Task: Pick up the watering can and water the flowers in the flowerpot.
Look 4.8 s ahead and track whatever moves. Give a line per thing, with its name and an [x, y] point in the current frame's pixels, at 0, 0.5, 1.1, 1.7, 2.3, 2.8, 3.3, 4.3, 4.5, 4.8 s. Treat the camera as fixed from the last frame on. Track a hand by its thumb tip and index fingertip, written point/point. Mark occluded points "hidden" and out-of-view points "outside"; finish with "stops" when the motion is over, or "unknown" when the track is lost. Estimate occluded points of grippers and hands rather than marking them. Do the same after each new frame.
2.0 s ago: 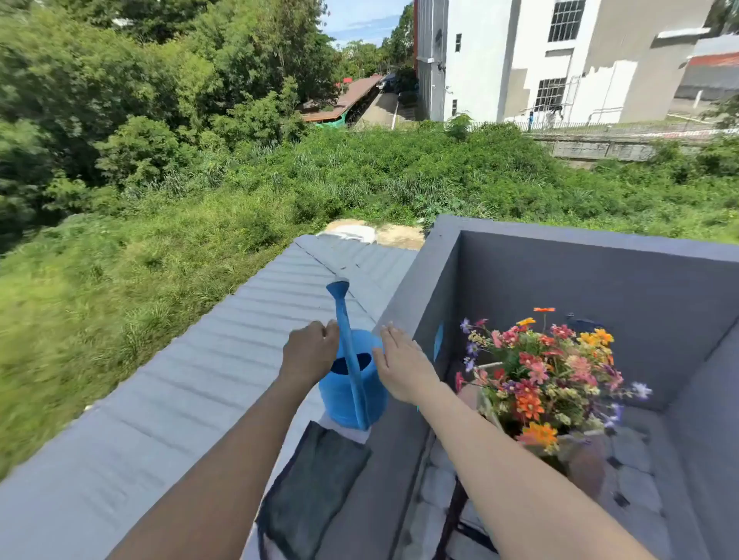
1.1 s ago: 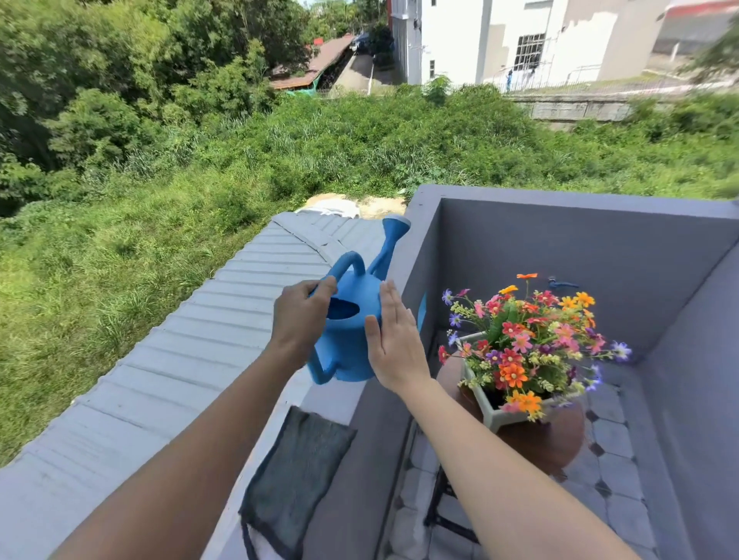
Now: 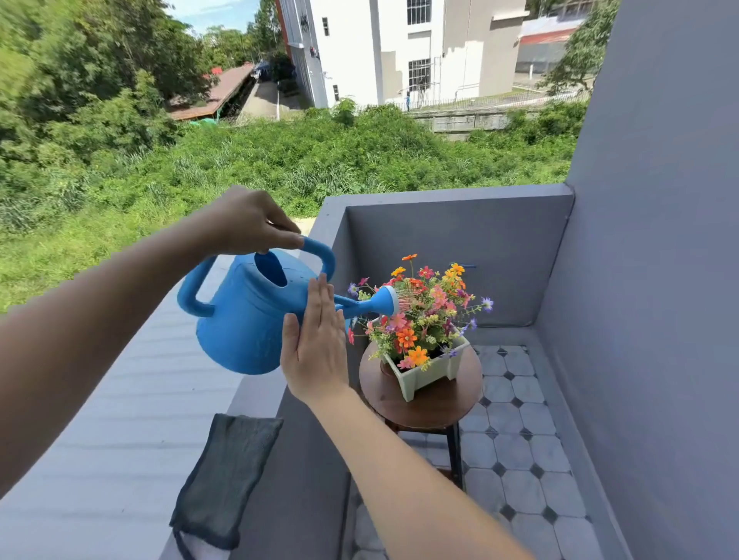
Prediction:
blue watering can: [256, 312] [228, 308] [260, 269] [283, 292] [259, 271] [273, 259] [233, 270] [290, 243] [271, 248] [265, 273]
left hand: [305, 238]/[301, 235] [290, 239]/[285, 237] [316, 201]/[309, 201] [339, 216]/[331, 218] [317, 203]/[307, 202] [330, 191]/[319, 193] [294, 199]/[283, 202] [342, 175]/[333, 177] [327, 185]/[318, 188] [329, 204]/[321, 207]
right hand: [293, 312]/[314, 276] [267, 316]/[289, 278] [295, 272]/[315, 240] [322, 294]/[334, 254] [293, 280]/[311, 242] [300, 268]/[321, 232] [266, 277]/[291, 238] [314, 251]/[338, 218] [296, 262]/[320, 230] [293, 276]/[317, 246]

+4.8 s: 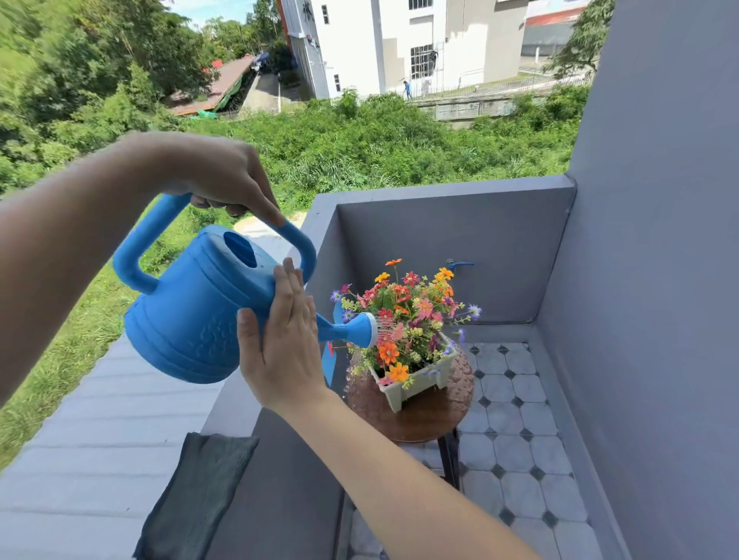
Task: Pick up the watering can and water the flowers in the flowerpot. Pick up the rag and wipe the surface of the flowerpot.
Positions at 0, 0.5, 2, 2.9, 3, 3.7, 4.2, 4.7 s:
blue watering can: [204, 306] [239, 279] [221, 313] [238, 349] [235, 351] [248, 357] [243, 354] [243, 354]
dark gray rag: [197, 496] [197, 496] [197, 496] [197, 496] [197, 496] [197, 496] [197, 496] [198, 512]
left hand: [287, 221]/[279, 223] [297, 199]/[290, 200] [285, 226]/[282, 228] [197, 299]/[210, 310] [194, 308]/[206, 325] [212, 325]/[221, 347] [161, 383]/[179, 399] [207, 470]/[197, 473]
right hand: [242, 304]/[278, 265] [268, 280]/[301, 243] [252, 312]/[284, 270] [246, 314]/[262, 298] [243, 319]/[258, 304] [261, 328]/[269, 312] [261, 381]/[281, 364] [236, 462]/[252, 446]

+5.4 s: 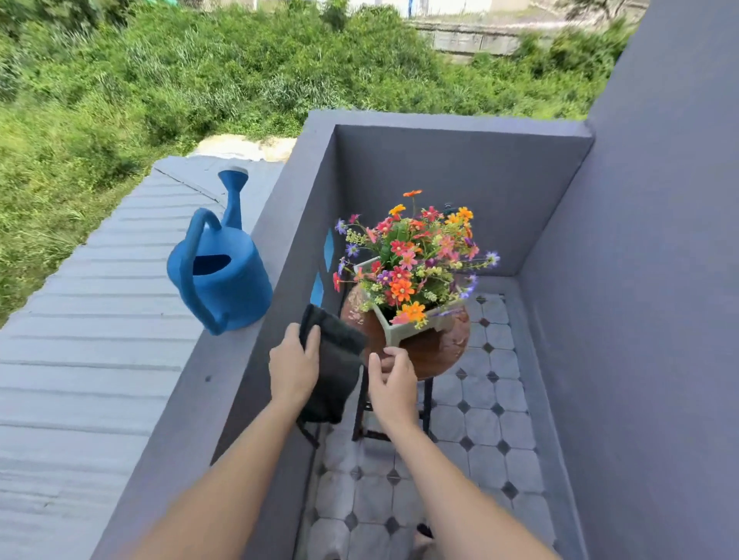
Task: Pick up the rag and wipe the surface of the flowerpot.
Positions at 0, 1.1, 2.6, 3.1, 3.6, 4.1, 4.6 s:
dark gray rag: [330, 363] [386, 329] [383, 289] [389, 269] [413, 294] [407, 321] [374, 307]
pale square flowerpot with colorful flowers: [411, 279] [411, 276] [413, 258] stops
left hand: [312, 324]/[307, 340] [365, 298]/[371, 301] [382, 315]/[376, 291] [386, 301]/[389, 272] [398, 319]/[416, 302] [393, 338]/[409, 333] [365, 338]/[370, 310]
right hand: [375, 352]/[382, 349] [443, 300]/[445, 300] [445, 283]/[437, 284] stops

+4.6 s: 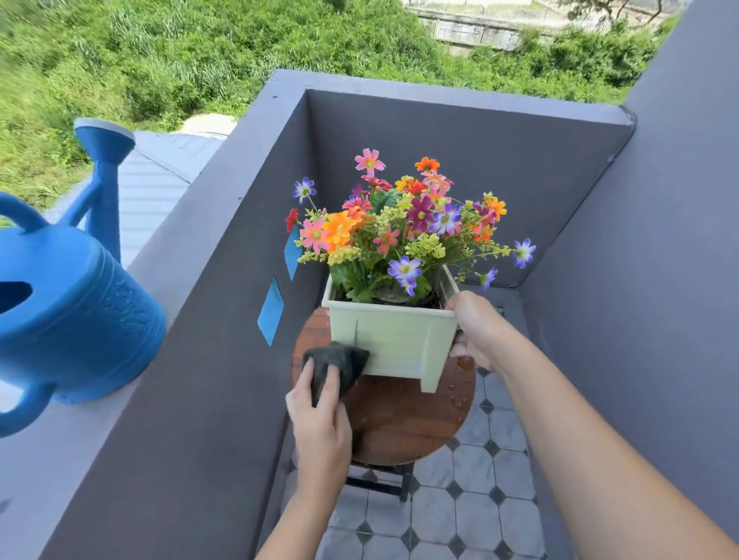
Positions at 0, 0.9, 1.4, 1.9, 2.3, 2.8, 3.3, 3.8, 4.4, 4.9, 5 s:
dark gray rag: [335, 365] [398, 386] [380, 330] [374, 356] [402, 359] [392, 370] [375, 347] [336, 351] [394, 380] [389, 342] [384, 328]
pale square flowerpot with colorful flowers: [395, 279] [412, 282] [437, 289] [424, 291] [434, 286] [439, 292] [428, 292] [407, 295] [404, 277] [438, 269] [439, 269]
left hand: [325, 397]/[334, 355] [372, 312]/[358, 316] [364, 300]/[357, 279] [350, 326]/[345, 315] [358, 321]/[354, 313] [345, 316]/[346, 308] [337, 289]/[352, 303] [346, 298]/[348, 302] [369, 311]/[360, 308] [362, 283]/[361, 276] [372, 287]/[368, 272]
right hand: [451, 311]/[437, 312] [427, 308]/[479, 324] [463, 321]/[485, 318] [463, 325]/[487, 321] [459, 324]/[459, 324] [465, 330]/[470, 328] [459, 326]/[462, 324] [452, 295]/[432, 307] [404, 310]/[468, 315] [442, 308]/[482, 308] [447, 307]/[490, 307]

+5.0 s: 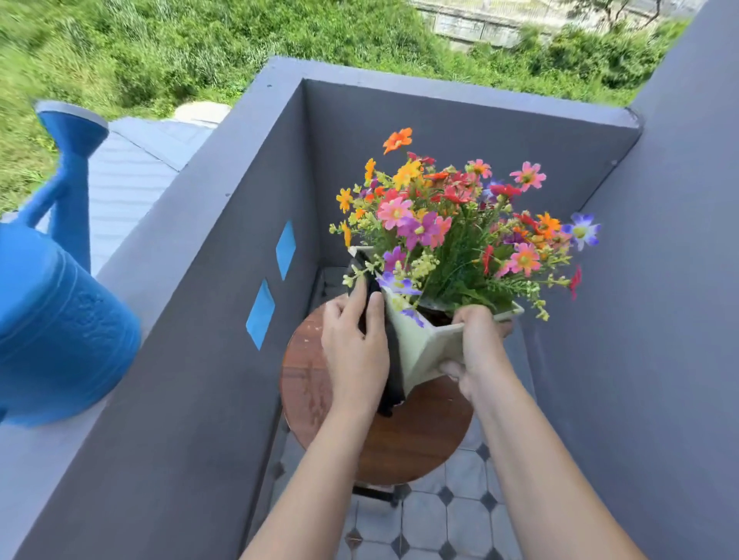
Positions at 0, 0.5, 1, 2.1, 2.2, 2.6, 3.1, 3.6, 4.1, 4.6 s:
dark gray rag: [385, 341] [377, 334] [389, 333] [356, 362] [343, 368] [351, 379] [403, 381] [405, 367] [410, 344] [375, 334]
pale square flowerpot with colorful flowers: [445, 275] [440, 271] [438, 273] [431, 281] [424, 296] [427, 304] [434, 283] [469, 276] [496, 252] [530, 214]
left hand: [373, 295]/[369, 277] [381, 288]/[386, 274] [366, 298]/[352, 286] [331, 302]/[341, 313] [336, 282]/[350, 312] [377, 298]/[372, 301] [377, 314]/[367, 298] [378, 288]/[377, 287] [378, 291]/[362, 260] [362, 362]/[372, 312]
right hand: [454, 317]/[499, 317] [460, 319]/[482, 307] [457, 320]/[482, 301] [469, 329]/[492, 318] [470, 317]/[478, 329] [484, 344]/[490, 336] [446, 318]/[477, 327] [493, 311]/[499, 318] [519, 311]/[515, 306] [568, 274]/[570, 270]

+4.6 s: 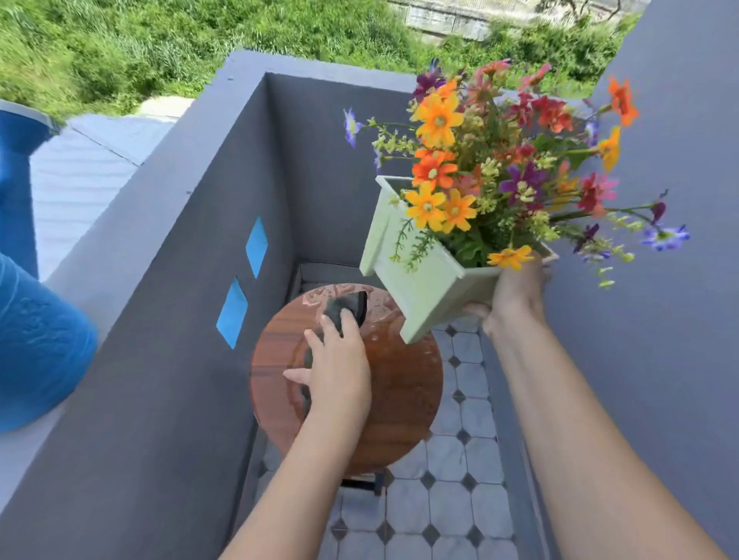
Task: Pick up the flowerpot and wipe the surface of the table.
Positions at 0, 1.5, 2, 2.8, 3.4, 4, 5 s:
dark gray rag: [338, 329] [409, 362] [352, 332] [282, 405] [284, 415] [318, 468] [318, 415]
pale square flowerpot with colorful flowers: [479, 208] [523, 220] [507, 219] [477, 231] [460, 239] [486, 234] [565, 261]
left hand: [327, 356]/[335, 307] [435, 360]/[431, 322] [373, 318]/[350, 291] [295, 383]/[250, 374] [299, 436]/[315, 407] [320, 541]/[360, 470] [327, 393]/[305, 389]
right hand: [514, 263]/[519, 260] [547, 266]/[562, 265] [534, 263]/[540, 259] [505, 282]/[522, 273] [493, 290]/[508, 280] [518, 286]/[538, 279] [603, 316]/[624, 302]

